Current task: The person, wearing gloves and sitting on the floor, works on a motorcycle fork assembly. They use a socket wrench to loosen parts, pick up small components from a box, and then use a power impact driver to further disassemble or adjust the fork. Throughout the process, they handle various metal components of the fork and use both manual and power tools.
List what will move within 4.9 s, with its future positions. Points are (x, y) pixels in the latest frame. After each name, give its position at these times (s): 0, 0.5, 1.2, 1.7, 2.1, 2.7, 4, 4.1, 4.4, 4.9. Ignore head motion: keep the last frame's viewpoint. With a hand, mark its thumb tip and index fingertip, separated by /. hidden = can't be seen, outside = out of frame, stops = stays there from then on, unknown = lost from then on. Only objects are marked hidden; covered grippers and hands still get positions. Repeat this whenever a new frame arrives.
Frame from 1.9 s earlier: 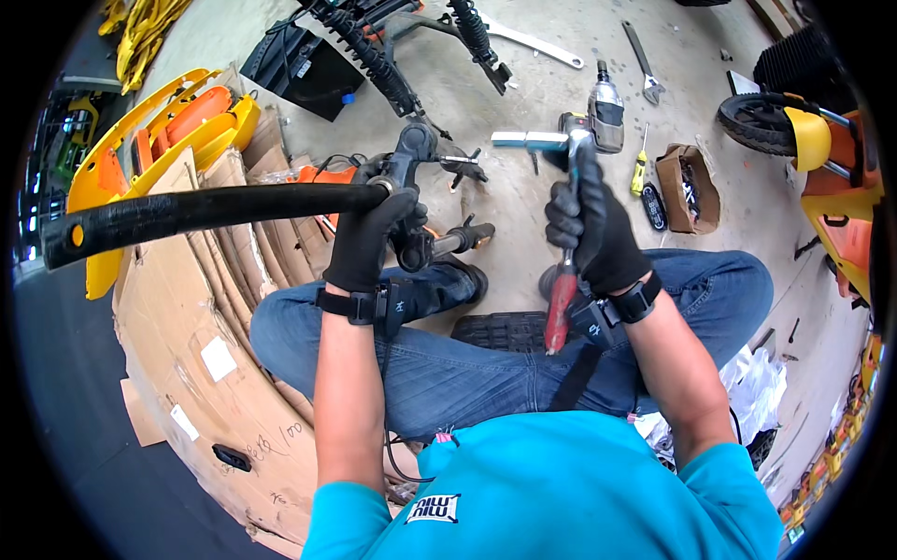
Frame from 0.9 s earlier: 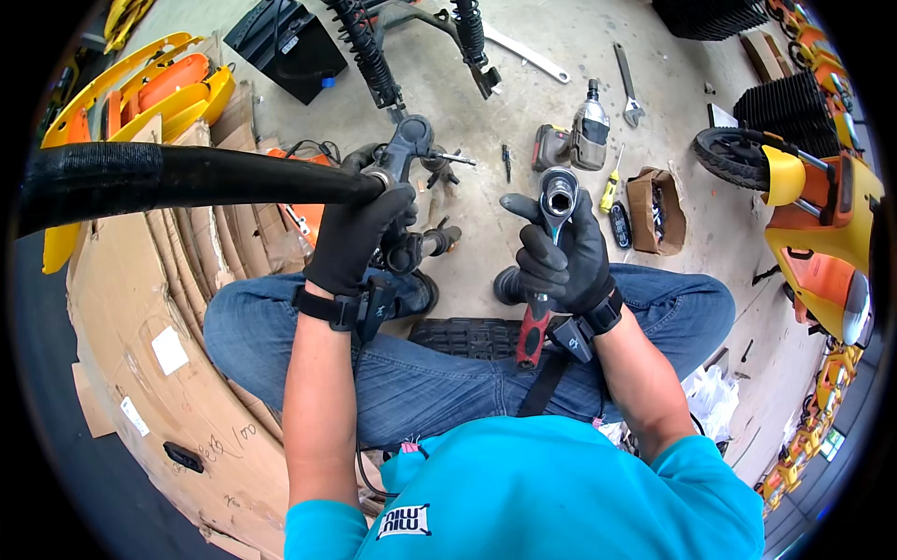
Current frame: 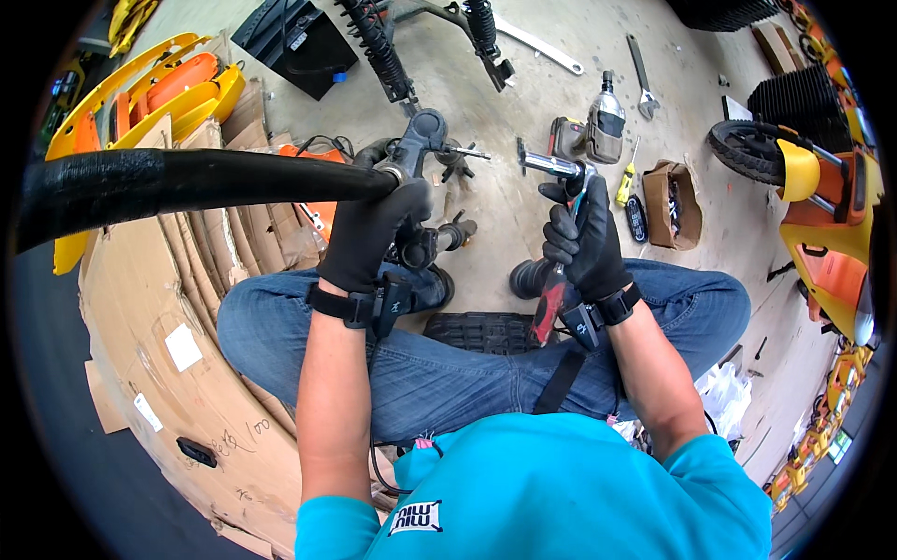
black motorcycle fork assembly: (391, 181) (386, 180) (389, 179) (387, 179) (388, 179) (386, 180) (351, 191) (349, 192) stops
red-handled ratchet socket wrench: (565, 249) (548, 246) (518, 246) (517, 234) (520, 234) (519, 236) (512, 241) (514, 241) (514, 233) (516, 230)
left hand: (423, 188)/(404, 153) (416, 189)/(397, 155) (425, 191)/(406, 158) (419, 188)/(401, 153) (422, 189)/(403, 152) (421, 192)/(414, 174) (376, 202)/(389, 198) (374, 204)/(385, 200) (370, 207)/(379, 200) (366, 198)/(379, 201)
right hand: (596, 179)/(543, 189) (570, 176)/(519, 192) (543, 176)/(490, 192) (534, 174)/(491, 187) (518, 182)/(495, 185) (507, 190)/(497, 193) (507, 222)/(512, 228) (508, 222)/(517, 229) (510, 218)/(517, 220) (596, 185)/(593, 190)

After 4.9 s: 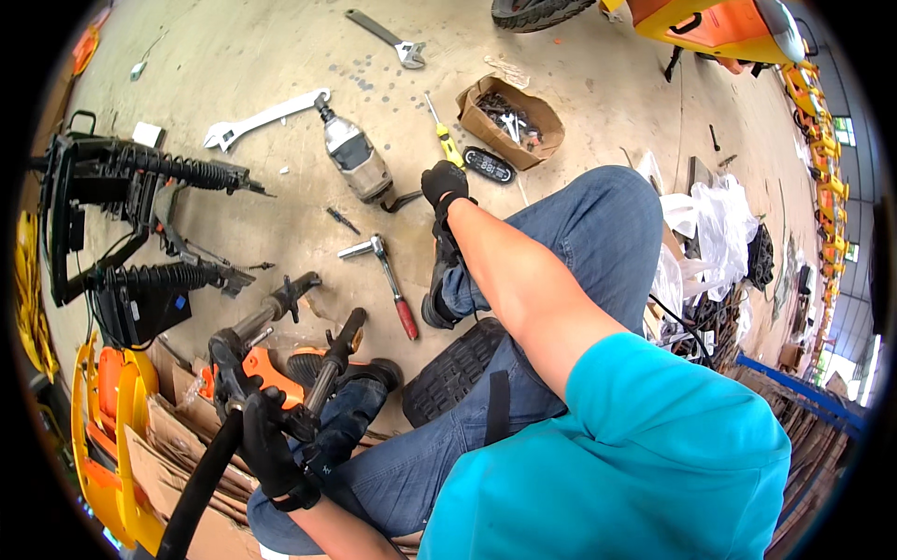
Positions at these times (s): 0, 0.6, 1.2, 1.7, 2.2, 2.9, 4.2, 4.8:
black motorcycle fork assembly: (238, 413) (235, 416) (238, 414) (237, 413) (241, 404) (250, 377) (243, 380) (241, 381)
small silver combination wrench: hidden hidden hidden hidden hidden (242, 314) hidden (163, 296)
left hand: (254, 406)/(267, 394) (244, 414)/(253, 399) (244, 420)/(255, 402) (246, 420)/(257, 403) (277, 399)/(271, 383) (262, 369)/(253, 359) (251, 375)/(257, 355) (251, 378)/(256, 358)
right hand: (428, 172)/(433, 176) (484, 99)/(491, 102) (504, 132)/(514, 125) (506, 126)/(517, 125) (477, 10)/(479, 8) (226, 320)/(233, 322) (188, 352)/(203, 328) (182, 323)/(204, 317)

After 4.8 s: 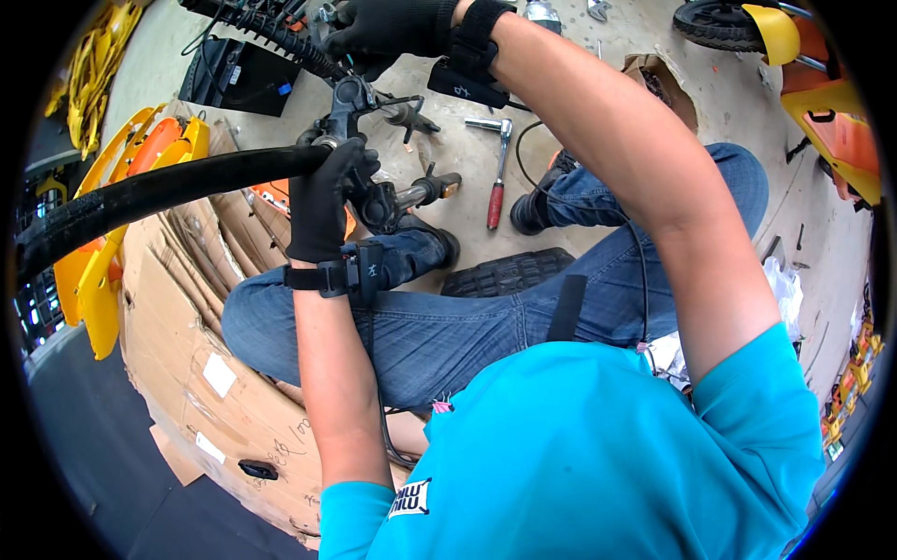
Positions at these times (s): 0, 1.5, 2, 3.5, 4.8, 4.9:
black motorcycle fork assembly: (328, 151) (315, 168) (304, 176) (314, 169) stops
small silver combination wrench: (327, 20) (366, 166) (353, 174) (407, 166) stops
left hand: (343, 152)/(357, 140) (336, 168)/(341, 154) (323, 180)/(331, 172) (338, 169)/(344, 161) stops
right hand: (326, 51)/(349, 61) (365, 159)/(360, 159) (346, 152)/(351, 177) (399, 171)/(398, 163) (393, 159)/(395, 167) (395, 167)/(399, 176)

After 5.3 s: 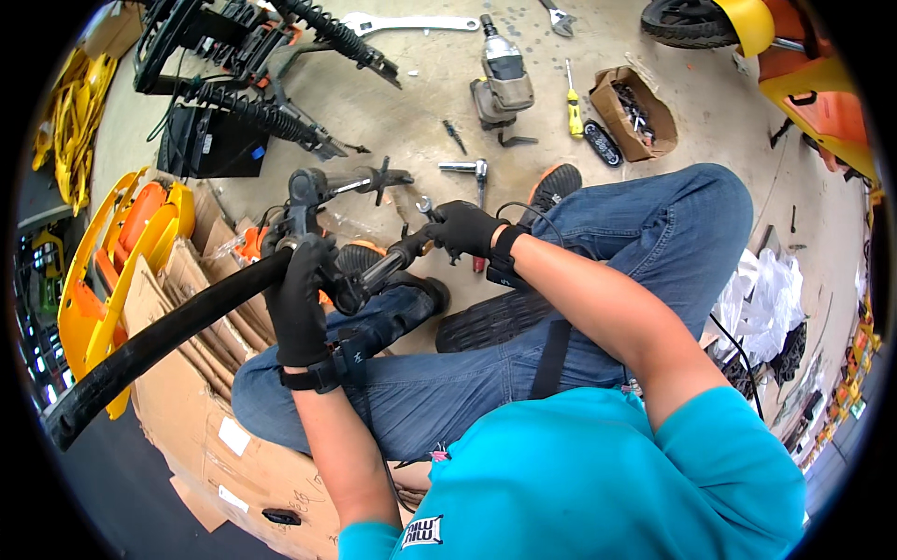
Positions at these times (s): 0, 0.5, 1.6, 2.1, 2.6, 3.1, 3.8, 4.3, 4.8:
black motorcycle fork assembly: (289, 253) (288, 256) (324, 216) (323, 208) (326, 217) (317, 233) (301, 247) stops
small silver combination wrench: (439, 228) (474, 218) (487, 190) (475, 200) (480, 201) (475, 207) (469, 211) (446, 226) (438, 223)
left hand: (309, 247)/(319, 243) (303, 251)/(315, 244) (342, 212)/(312, 199) (345, 201)/(316, 193) (346, 208)/(318, 199) (335, 222)/(301, 202) (322, 235)/(309, 216) stops
right hand: (423, 234)/(438, 238) (466, 216)/(477, 220) (488, 192)/(497, 191) (478, 193)/(476, 189) (484, 188)/(489, 183) (479, 199)/(483, 193) (464, 206)/(464, 202) (441, 214)/(441, 215) (422, 183)/(418, 193)

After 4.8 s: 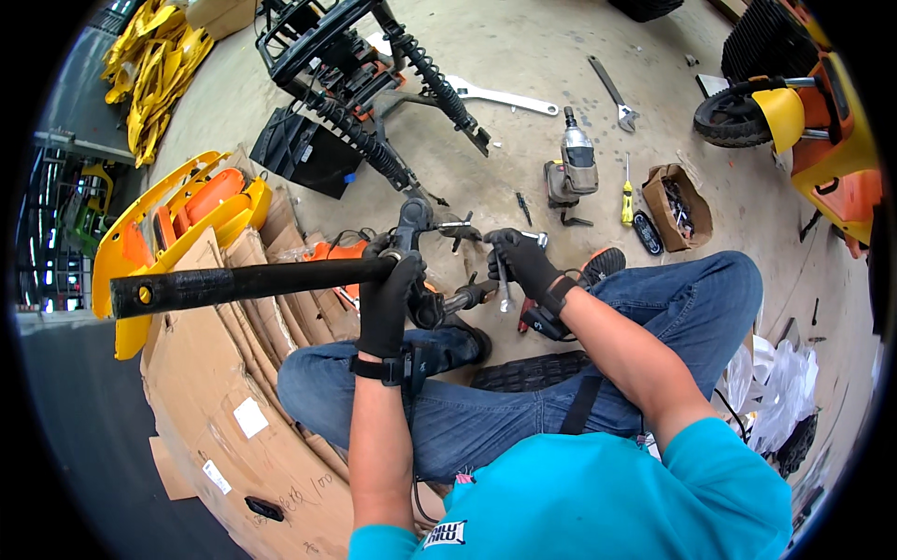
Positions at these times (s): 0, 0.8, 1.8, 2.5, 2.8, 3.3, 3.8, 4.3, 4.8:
small silver combination wrench: (502, 277) (472, 276) (473, 219) (532, 249) (544, 250) (543, 252) (575, 236) (586, 246) (562, 246)
left hand: (413, 260)/(399, 240) (418, 257)/(401, 237) (416, 262)/(404, 245) (405, 261)/(409, 257) stops
right hand: (496, 240)/(490, 248) (491, 271)/(478, 268) (468, 230)/(471, 225) (519, 261)/(523, 260) (531, 263)/(539, 260) (533, 261)/(542, 262) (562, 238)/(563, 242) (576, 238)/(573, 241) (566, 239)/(563, 242)

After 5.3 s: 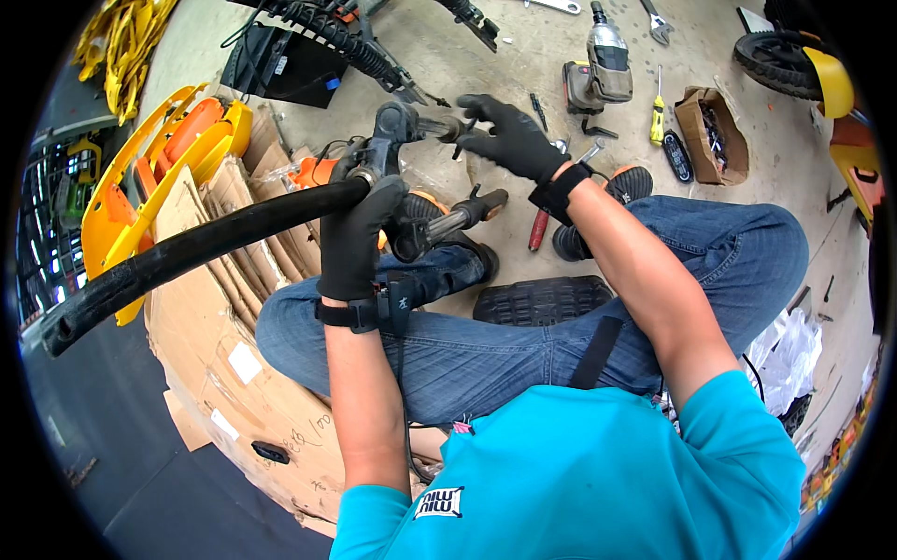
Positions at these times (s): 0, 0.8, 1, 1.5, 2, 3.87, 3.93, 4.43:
black motorcycle fork assembly: (363, 183) (391, 212) (396, 224) (401, 211) (403, 216) (412, 146) (419, 143) (447, 112)
left hand: (390, 189)/(393, 177) (422, 241)/(406, 173) (415, 253)/(395, 171) (409, 255)/(382, 184) (410, 254)/(390, 183) (451, 171)/(421, 145) (452, 168)/(422, 144) (465, 161)/(427, 141)
right hand: (469, 141)/(468, 106) (500, 203)/(502, 189) (504, 234)/(506, 220) (504, 263)/(505, 246) (510, 264)/(504, 247) (509, 152)/(501, 158) (514, 131)/(500, 143) (500, 95)/(490, 107)

